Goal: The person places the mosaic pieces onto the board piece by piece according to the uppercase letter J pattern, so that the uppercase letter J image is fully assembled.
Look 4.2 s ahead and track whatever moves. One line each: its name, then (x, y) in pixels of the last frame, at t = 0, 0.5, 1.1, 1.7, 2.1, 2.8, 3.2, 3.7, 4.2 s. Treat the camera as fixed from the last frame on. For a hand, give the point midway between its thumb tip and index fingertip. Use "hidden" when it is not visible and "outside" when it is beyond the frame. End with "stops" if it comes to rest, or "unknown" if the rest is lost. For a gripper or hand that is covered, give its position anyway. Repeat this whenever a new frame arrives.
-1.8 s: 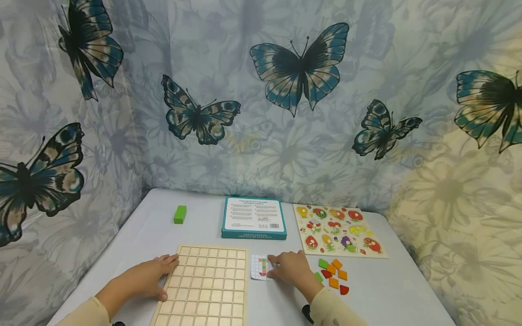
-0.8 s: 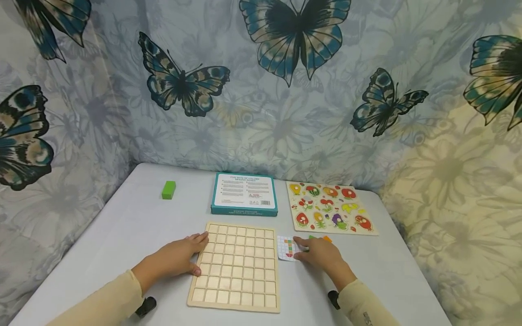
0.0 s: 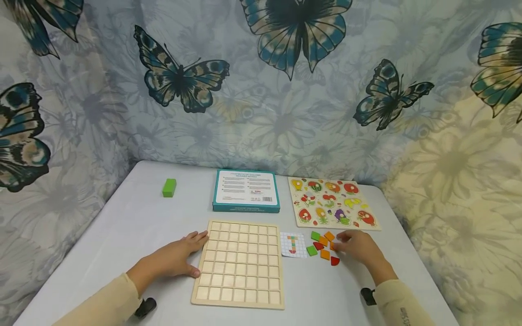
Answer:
orange square tile: (334, 246) (336, 246) (241, 235) (233, 235) stops
orange square tile: (329, 236) (329, 236) (329, 236) (329, 236) (329, 236) (329, 236) (330, 237) (333, 238) (284, 236)
right hand: (344, 245) (346, 250) (251, 238) (241, 238) (242, 236) (333, 244) (334, 242) (343, 243) (293, 239)

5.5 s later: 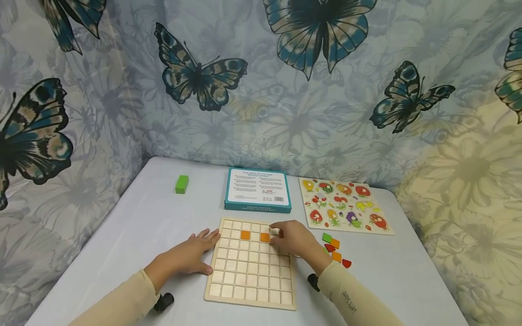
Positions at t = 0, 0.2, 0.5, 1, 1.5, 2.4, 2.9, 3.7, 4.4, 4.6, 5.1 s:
green square tile: (327, 237) (327, 237) (327, 237) (327, 237) (327, 238) (281, 232) (255, 236) stops
right hand: (279, 236) (305, 234) (349, 246) (340, 243) (338, 243) (291, 237) (264, 238) (334, 242) (349, 249) (348, 246) (343, 244)

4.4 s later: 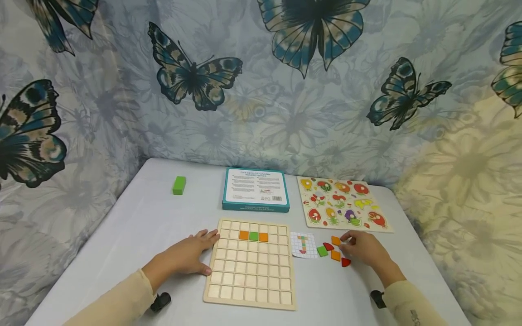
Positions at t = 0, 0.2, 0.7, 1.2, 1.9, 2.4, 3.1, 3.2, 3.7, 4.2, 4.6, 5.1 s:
orange square tile: (336, 241) (335, 240) (332, 237) (262, 246) (252, 246) stops
green square tile: (322, 251) (322, 251) (322, 251) (322, 251) (322, 251) (320, 251) (321, 246) (312, 244) (256, 257) (252, 256) stops
right hand: (348, 247) (347, 245) (342, 243) (273, 249) (265, 248) (327, 249) (331, 251) (322, 250) (266, 259) (264, 258) (262, 260) (286, 256)

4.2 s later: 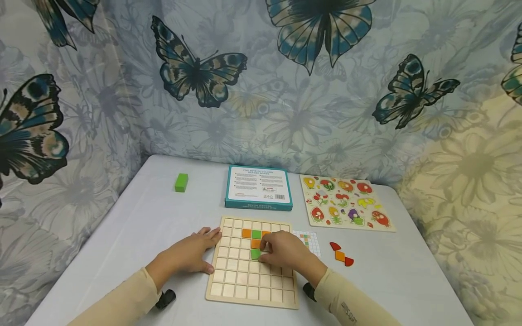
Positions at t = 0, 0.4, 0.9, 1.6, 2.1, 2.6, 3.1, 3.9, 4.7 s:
orange square tile: (340, 255) (340, 255) (340, 255) (340, 255) (308, 252) (257, 267) stops
right hand: (267, 257) (265, 259) (289, 255) (351, 261) (318, 258) (268, 272) (264, 269) (357, 266) (350, 264)

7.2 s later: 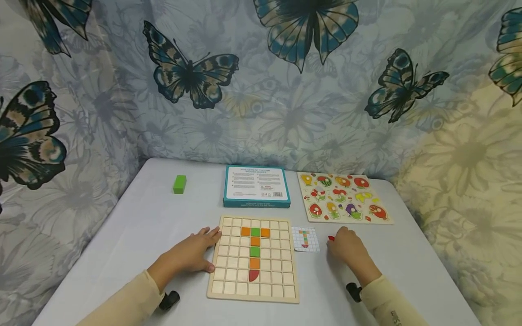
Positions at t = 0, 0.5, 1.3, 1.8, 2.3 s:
red quarter-circle tile: (331, 238) (331, 239) (310, 241) (245, 275) (243, 274)
right hand: (343, 243) (340, 243) (319, 249) (255, 280) (251, 278)

